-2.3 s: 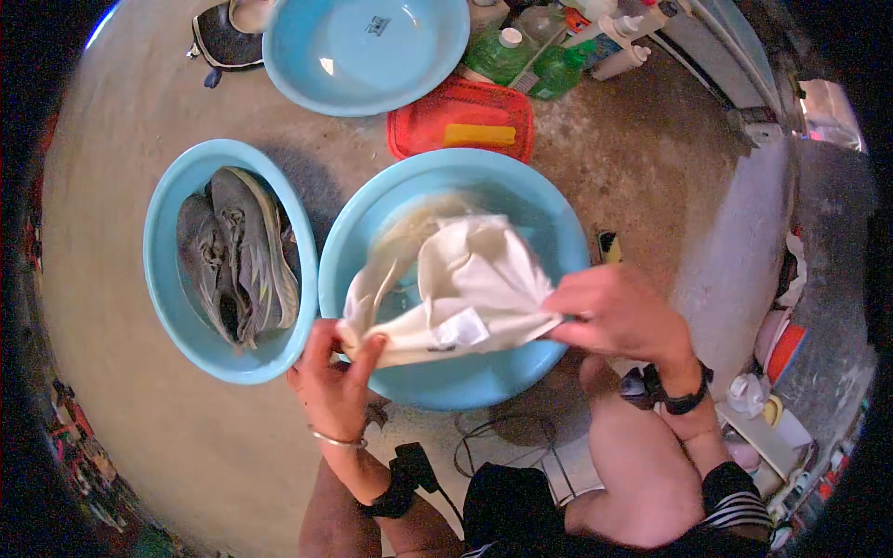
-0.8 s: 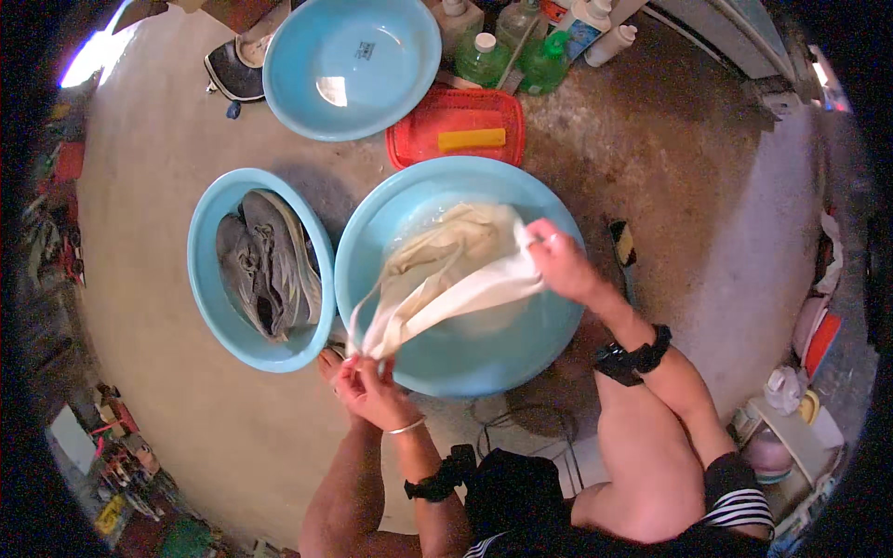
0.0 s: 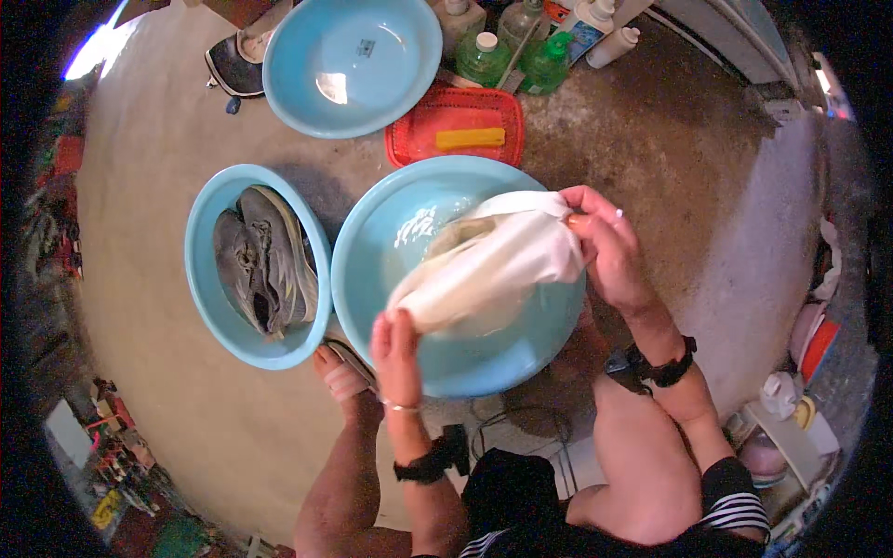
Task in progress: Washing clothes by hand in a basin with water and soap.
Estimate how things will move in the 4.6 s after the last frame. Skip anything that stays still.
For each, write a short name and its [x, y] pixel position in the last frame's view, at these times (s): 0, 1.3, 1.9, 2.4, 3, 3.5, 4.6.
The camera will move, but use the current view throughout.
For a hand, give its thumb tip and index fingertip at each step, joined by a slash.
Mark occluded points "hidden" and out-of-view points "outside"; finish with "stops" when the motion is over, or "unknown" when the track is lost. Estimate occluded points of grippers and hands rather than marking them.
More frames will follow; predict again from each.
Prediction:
cream white garment: [483, 265] [452, 296] [474, 280] [435, 308] [440, 302] stops
yellow soap bar: [470, 138] [470, 138] [474, 128] [535, 106] [472, 236] [460, 240] [450, 305]
left hand: [407, 311]/[412, 308] [417, 320]/[435, 303] [476, 312]/[453, 299] [443, 323]/[432, 307] [454, 332]/[434, 322] [445, 325]/[433, 318] [400, 348]/[434, 303]
right hand: [569, 228]/[547, 215] [466, 211]/[460, 202] [485, 135]/[476, 127] [534, 114]/[528, 99] [484, 257]/[469, 222] [464, 262]/[438, 232] [451, 325]/[427, 306]

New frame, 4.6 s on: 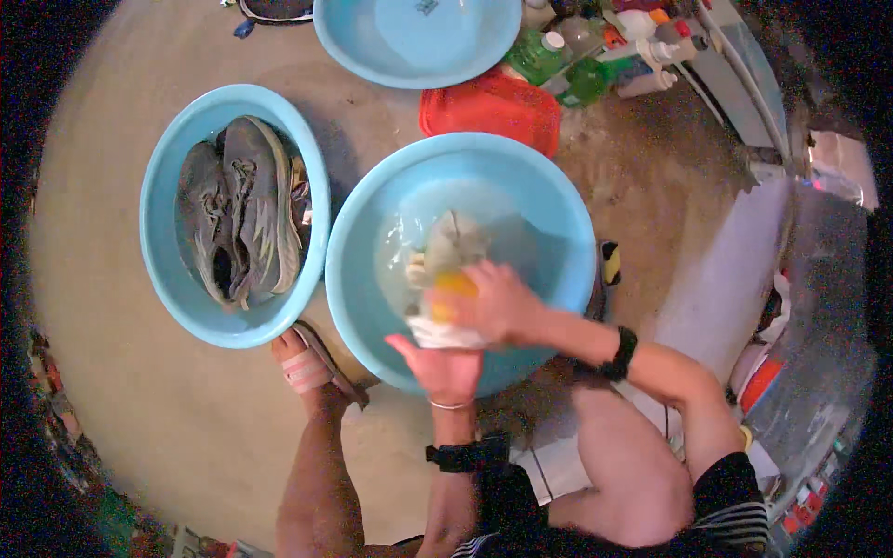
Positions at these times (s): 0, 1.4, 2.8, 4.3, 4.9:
yellow soap bar: [451, 293] [440, 332] hidden hidden hidden
left hand: [391, 334]/[436, 288] [436, 325]/[441, 312] [470, 327]/[463, 299] [417, 318]/[444, 287] [408, 325]/[431, 295]
right hand: [456, 315]/[431, 291] [451, 255]/[444, 249] [438, 337]/[434, 313] [429, 334]/[415, 304] [422, 347]/[404, 307]

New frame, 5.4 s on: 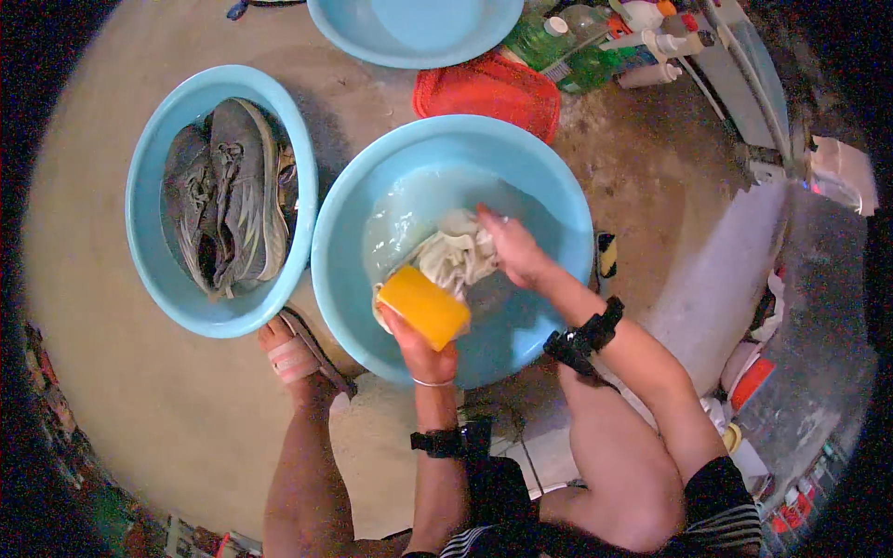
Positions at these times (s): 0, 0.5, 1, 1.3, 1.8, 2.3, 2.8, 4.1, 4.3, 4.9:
cream white garment: [453, 255] [434, 296] [454, 310] [461, 260] [429, 236] [429, 239] [427, 234] [430, 270] [459, 294] [438, 282]
yellow soap bar: [423, 307] [473, 337] [457, 321] [445, 311] [438, 305] [439, 305] [436, 301] [500, 110] stops
left hand: [382, 306]/[405, 278] [425, 315]/[438, 292] [417, 315]/[437, 291] [405, 301]/[429, 273] [403, 302]/[430, 276] [401, 302]/[428, 275] [407, 308]/[428, 276] [374, 319]/[403, 284] [372, 324]/[421, 283] [423, 298]/[440, 278]
right hand: [468, 218]/[461, 227] [429, 283]/[435, 276] [432, 284]/[438, 277] [481, 225]/[471, 225] outside/[714, 533] outside/[691, 546] [450, 341]/[434, 272] [537, 183]/[532, 166] [480, 234]/[460, 250] [437, 310]/[434, 294]

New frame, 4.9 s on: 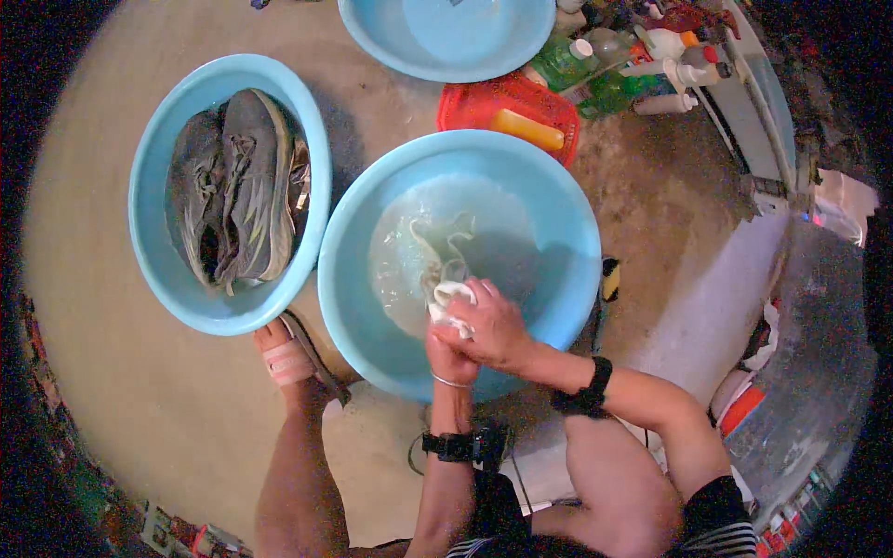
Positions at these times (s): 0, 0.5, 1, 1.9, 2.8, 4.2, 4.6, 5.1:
cream white garment: [449, 293] [442, 255] [456, 292] [464, 278] [462, 267] [466, 313] [443, 252] [439, 237]
left hand: [432, 308]/[450, 289] [412, 304]/[399, 290] [458, 325]/[451, 306] [436, 309]/[417, 300] [450, 284]/[436, 254] [428, 323]/[424, 305] [434, 305]/[429, 275] [408, 286]/[392, 253]
right hand: [446, 322]/[445, 305] [497, 224]/[505, 205] [495, 308]/[488, 292] [499, 250]/[509, 201] [474, 303]/[461, 260] [497, 288]/[491, 269] [477, 277]/[466, 259] [479, 255]/[479, 212]

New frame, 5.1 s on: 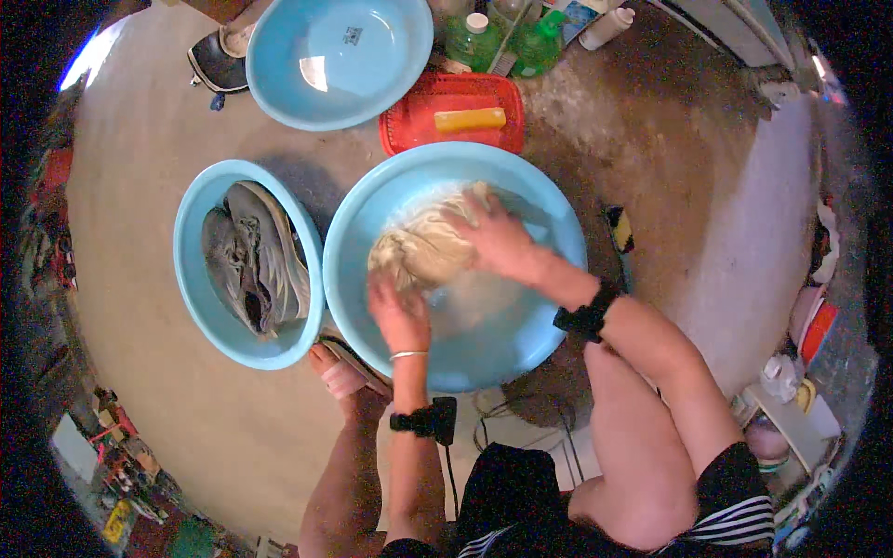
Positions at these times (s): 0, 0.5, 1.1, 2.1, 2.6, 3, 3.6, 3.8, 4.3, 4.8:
cream white garment: [430, 244] [455, 301] [439, 284] [446, 256] [436, 237] [470, 291] [462, 280] [437, 252] [438, 286] [445, 292]
left hand: [419, 293]/[395, 269] [423, 294]/[435, 282] [393, 296]/[432, 266] [440, 306]/[431, 291] [418, 285]/[394, 262] [418, 316]/[412, 303] [426, 312]/[415, 294] [428, 298]/[398, 272] [398, 283]/[430, 264] [434, 281]/[440, 286]
right hand: [472, 248]/[456, 211] [473, 307]/[461, 302] [428, 311]/[434, 278] [489, 285]/[473, 265] [473, 259]/[458, 225] [491, 243]/[488, 230] [474, 244]/[489, 212] [466, 257]/[451, 210] [447, 317]/[443, 301] [439, 269]/[449, 268]

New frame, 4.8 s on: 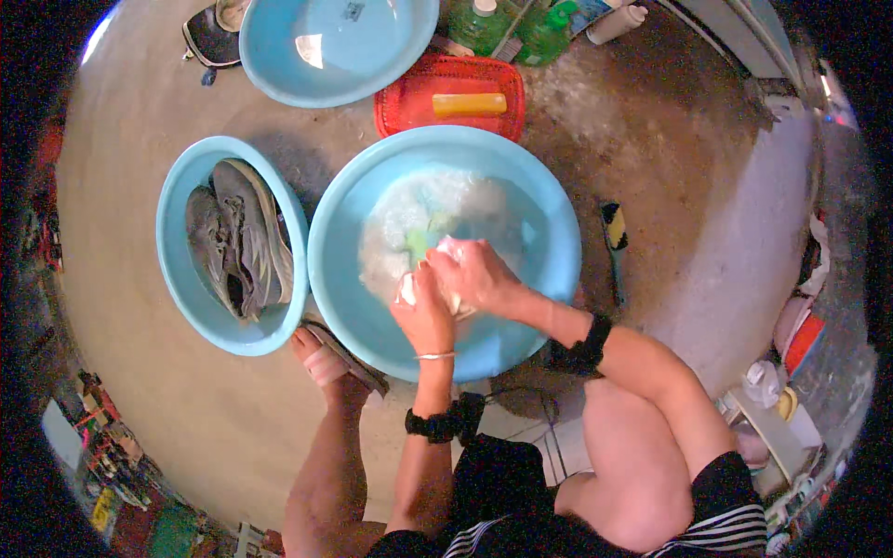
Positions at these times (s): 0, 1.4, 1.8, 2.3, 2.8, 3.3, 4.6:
cream white garment: [440, 279] [429, 241] [459, 270] [431, 251] [461, 285] [430, 269] [443, 254]
left hand: [429, 267]/[435, 273] [400, 258]/[388, 252] [446, 303]/[430, 277] [415, 282]/[394, 269] [423, 290]/[410, 284] [419, 286]/[402, 257] [442, 300]/[435, 277]
right hand: [435, 255]/[445, 255] [471, 251]/[450, 231] [494, 260]/[486, 247] [461, 250]/[457, 200] [483, 260]/[475, 240] [449, 261]/[429, 240] [481, 271]/[472, 257]

